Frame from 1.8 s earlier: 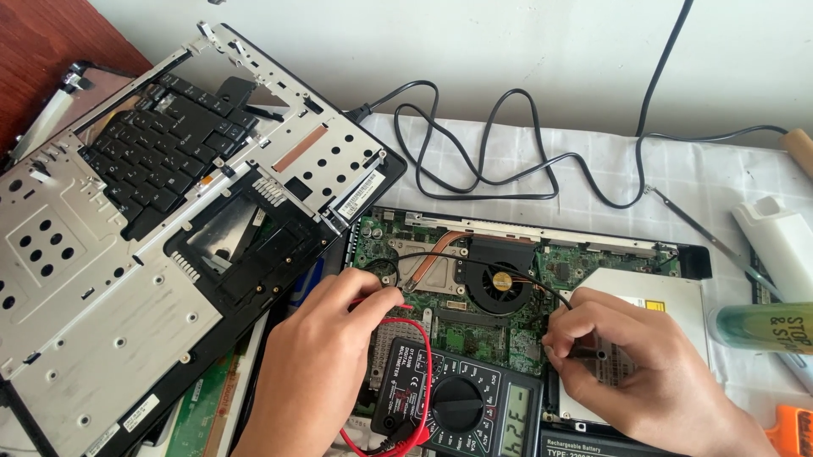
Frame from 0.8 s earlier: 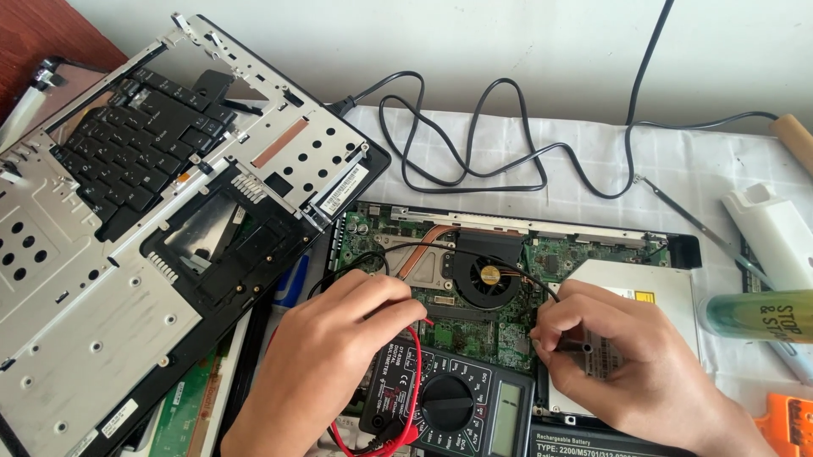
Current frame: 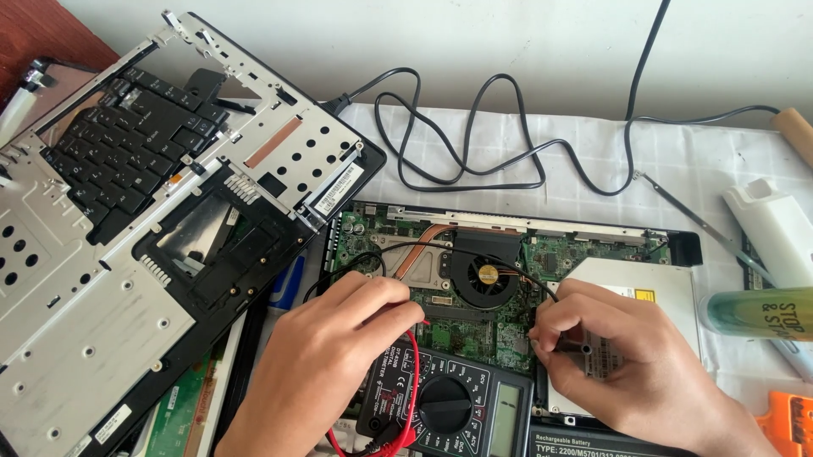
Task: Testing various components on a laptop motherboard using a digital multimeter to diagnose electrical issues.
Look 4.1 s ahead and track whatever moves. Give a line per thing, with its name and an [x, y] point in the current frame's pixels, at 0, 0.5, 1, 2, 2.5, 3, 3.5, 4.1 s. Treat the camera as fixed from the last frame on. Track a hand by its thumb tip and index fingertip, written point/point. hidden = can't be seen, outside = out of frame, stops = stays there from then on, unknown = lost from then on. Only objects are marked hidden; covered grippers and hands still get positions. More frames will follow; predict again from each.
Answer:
red multimeter probe: [422, 321] [422, 321] [420, 319] [454, 296] [451, 296] [451, 295] [452, 299] [443, 281]
left hand: [366, 324]/[407, 319] [367, 321]/[407, 320] [368, 325]/[407, 326] [392, 301]/[446, 282] [396, 303]/[443, 284] [395, 302]/[442, 282] [387, 300]/[443, 290] [394, 287]/[437, 275]

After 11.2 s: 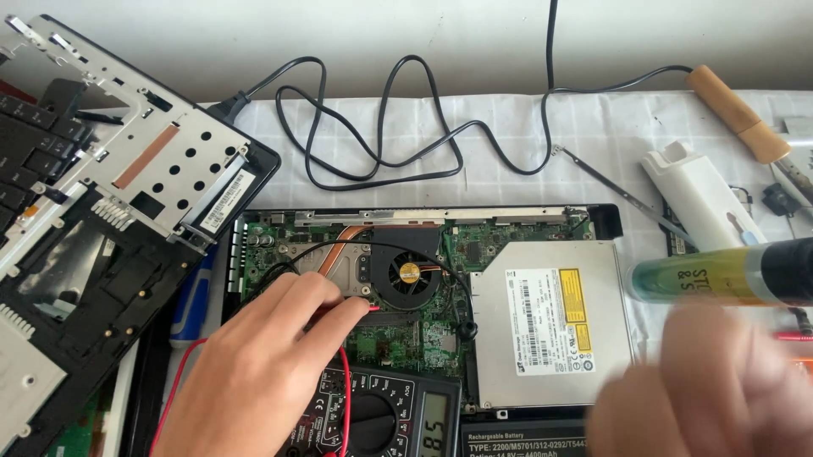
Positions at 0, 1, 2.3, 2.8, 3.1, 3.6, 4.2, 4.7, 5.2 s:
red multimeter probe: [372, 307] [366, 311] [256, 244] [259, 243] [257, 244] [265, 242] [267, 245] [268, 244] [261, 253]
black multimeter probe: [467, 330] [471, 334] [489, 336] [511, 332] [513, 333] [506, 330] stops
left hand: [306, 345]/[359, 311] [306, 333]/[347, 316] [238, 286]/[247, 247] [242, 287]/[250, 251] [245, 287]/[250, 251] [253, 285]/[257, 250] [259, 288]/[258, 253] [258, 289]/[259, 253] [245, 292]/[253, 260]

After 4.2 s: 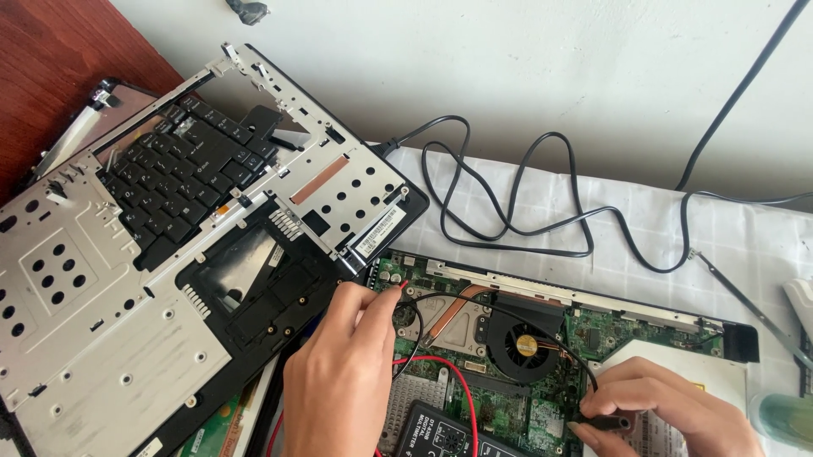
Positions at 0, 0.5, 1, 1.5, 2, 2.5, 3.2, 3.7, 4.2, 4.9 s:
red multimeter probe: [401, 286] [403, 285] [397, 293] [397, 292] [396, 294] [397, 296] [386, 294] stops
left hand: [386, 323]/[394, 292] [385, 324]/[395, 292] [376, 325]/[391, 298] [378, 323]/[391, 299] [378, 324]/[390, 300] [380, 326]/[390, 302] [367, 327]/[383, 302] [368, 326]/[382, 300] [370, 329]/[383, 301] [374, 321]/[383, 299]

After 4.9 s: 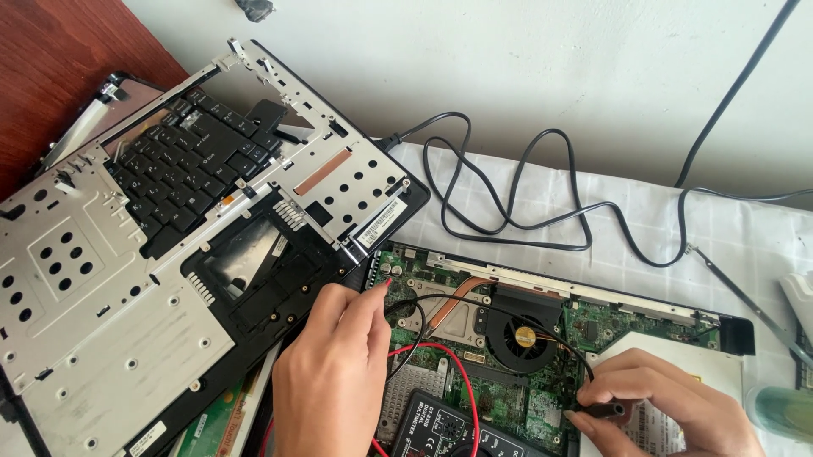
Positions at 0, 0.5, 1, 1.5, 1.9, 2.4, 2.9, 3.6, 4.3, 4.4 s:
red multimeter probe: [387, 282] [392, 277] [393, 276] [406, 260] [407, 261] [407, 262] [409, 267] stops
left hand: [375, 310]/[384, 289] [380, 310]/[389, 285] [377, 314]/[388, 284] [387, 295]/[401, 265] [387, 296]/[401, 267] [390, 296]/[399, 267] [380, 305]/[401, 272] [391, 305]/[405, 275] stops

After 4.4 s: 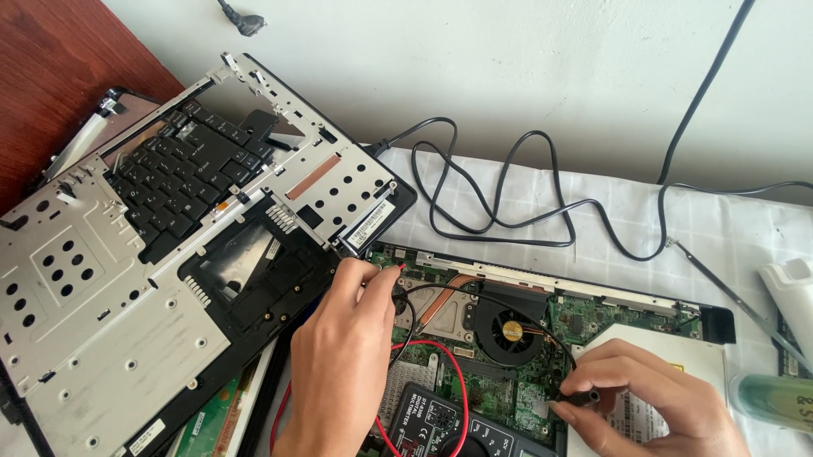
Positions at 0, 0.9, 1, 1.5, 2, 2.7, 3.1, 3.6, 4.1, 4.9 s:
red multimeter probe: [400, 268] [401, 273] [401, 273] [385, 270] stops
left hand: [384, 301]/[394, 271] [382, 304]/[395, 274] [382, 302]/[395, 274] [371, 298]/[384, 277] [359, 300]/[377, 265] [359, 316]/[376, 266] stops

